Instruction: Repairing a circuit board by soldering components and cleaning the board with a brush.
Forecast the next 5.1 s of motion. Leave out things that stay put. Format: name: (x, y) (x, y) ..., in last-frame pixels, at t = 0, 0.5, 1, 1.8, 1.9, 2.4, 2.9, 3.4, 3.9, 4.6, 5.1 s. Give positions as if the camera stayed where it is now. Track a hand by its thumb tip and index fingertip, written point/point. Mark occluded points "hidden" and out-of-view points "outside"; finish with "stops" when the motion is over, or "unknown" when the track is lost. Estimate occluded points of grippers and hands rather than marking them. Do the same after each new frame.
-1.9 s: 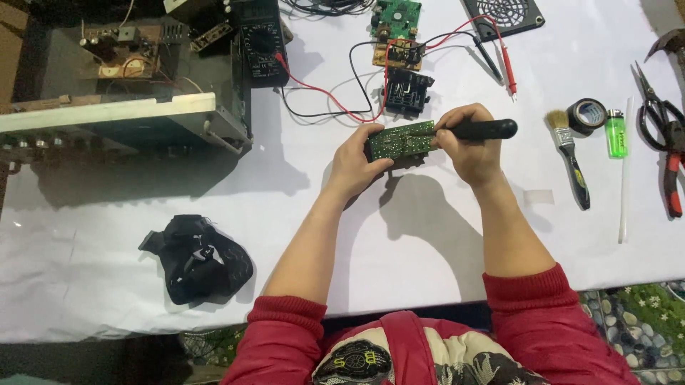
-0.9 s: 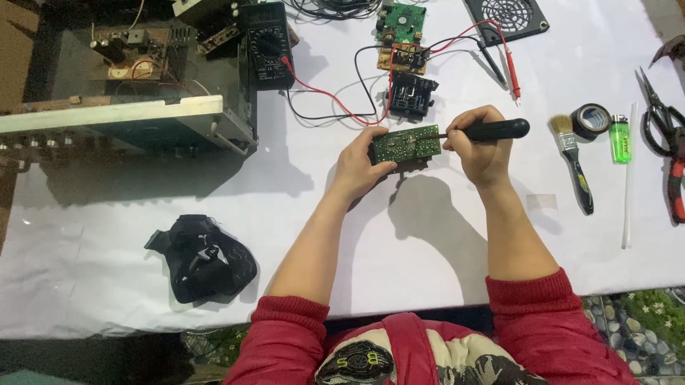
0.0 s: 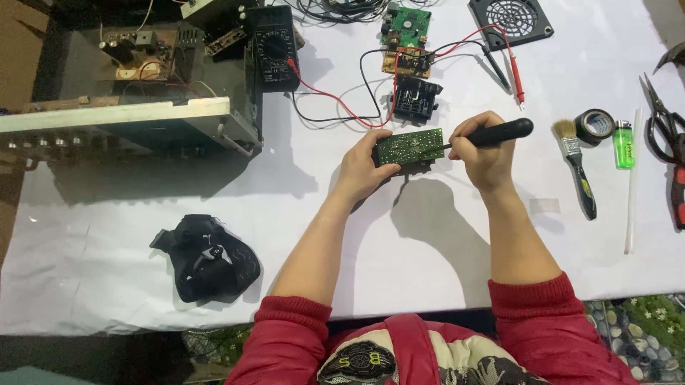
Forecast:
black-handled screwdriver: (485, 137) (493, 132) (497, 130) (500, 129) (502, 128) (501, 128) (511, 127) (507, 125) (504, 126) (500, 126) (512, 126)
right hand: (456, 137)/(463, 137) (464, 132)/(474, 128) (468, 130)/(480, 128) (472, 129)/(482, 127) (474, 128)/(485, 126) (474, 129)/(485, 127) (482, 127)/(494, 125) (478, 125)/(492, 123) (475, 126)/(490, 123) (472, 128)/(486, 125) (485, 126)/(497, 123)

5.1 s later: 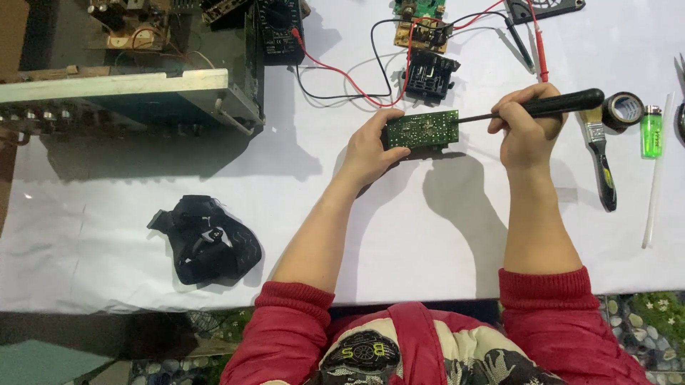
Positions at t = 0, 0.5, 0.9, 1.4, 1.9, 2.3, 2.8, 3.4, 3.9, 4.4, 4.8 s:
black-handled screwdriver: (534, 108) (540, 108) (523, 112) (479, 127) (468, 131) (469, 129) (477, 124) (478, 124) (471, 127) (461, 130) (470, 127)
right hand: (504, 107)/(517, 105) (512, 106)/(523, 104) (492, 110)/(508, 107) (447, 124)/(461, 123) (434, 130)/(449, 128) (436, 123)/(450, 123) (447, 117)/(458, 117) (447, 117)/(457, 117) (436, 121)/(449, 119) (427, 126)/(439, 123) (439, 118)/(450, 117)

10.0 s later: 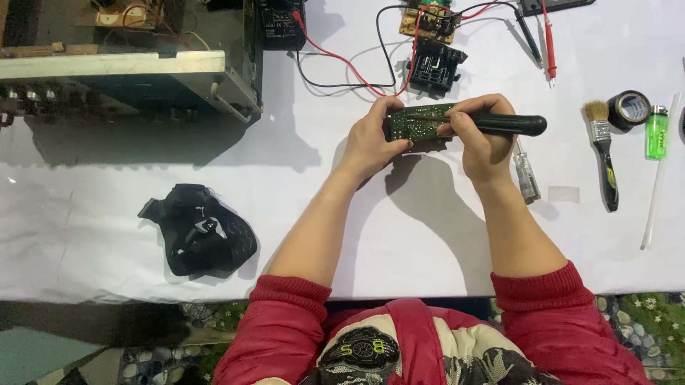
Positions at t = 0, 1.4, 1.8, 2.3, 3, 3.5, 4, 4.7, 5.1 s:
black-handled screwdriver: (486, 122) (489, 123) (494, 122) (487, 124) (494, 122) (494, 122) (496, 122) (499, 125) (502, 123)

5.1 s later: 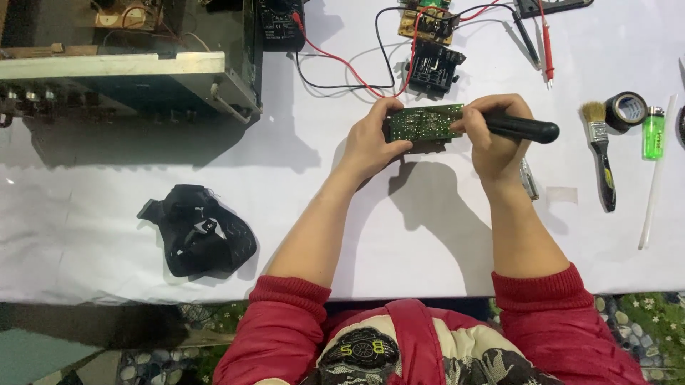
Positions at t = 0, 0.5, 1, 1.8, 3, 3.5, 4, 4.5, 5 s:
black-handled screwdriver: (501, 124) (516, 115) (487, 130) (499, 126) (510, 124) (507, 124) (512, 126) stops
right hand: (465, 109)/(473, 112) (478, 101)/(488, 105) (456, 114)/(466, 117) (470, 107)/(476, 112) (479, 107)/(484, 113) (477, 105)/(483, 113) (480, 104)/(486, 114) stops

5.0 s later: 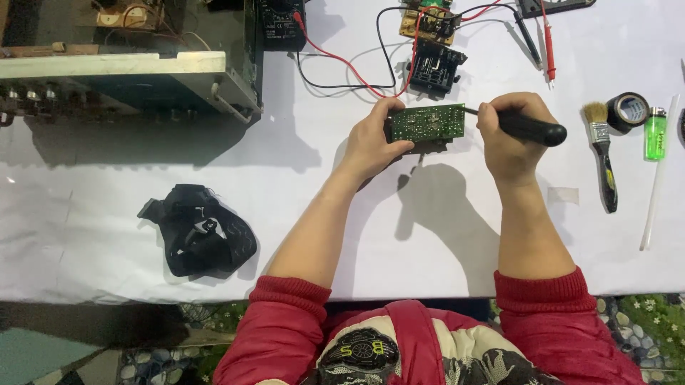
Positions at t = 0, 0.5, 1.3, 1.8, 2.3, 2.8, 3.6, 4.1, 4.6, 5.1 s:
right hand: (487, 103)/(490, 112) (483, 105)/(488, 114) (491, 105)/(496, 112) (489, 102)/(496, 109) (494, 101)/(505, 107) (493, 101)/(501, 109) (482, 121)/(481, 117) (488, 120)/(486, 119) (486, 119)/(483, 119) (483, 122)/(480, 122)

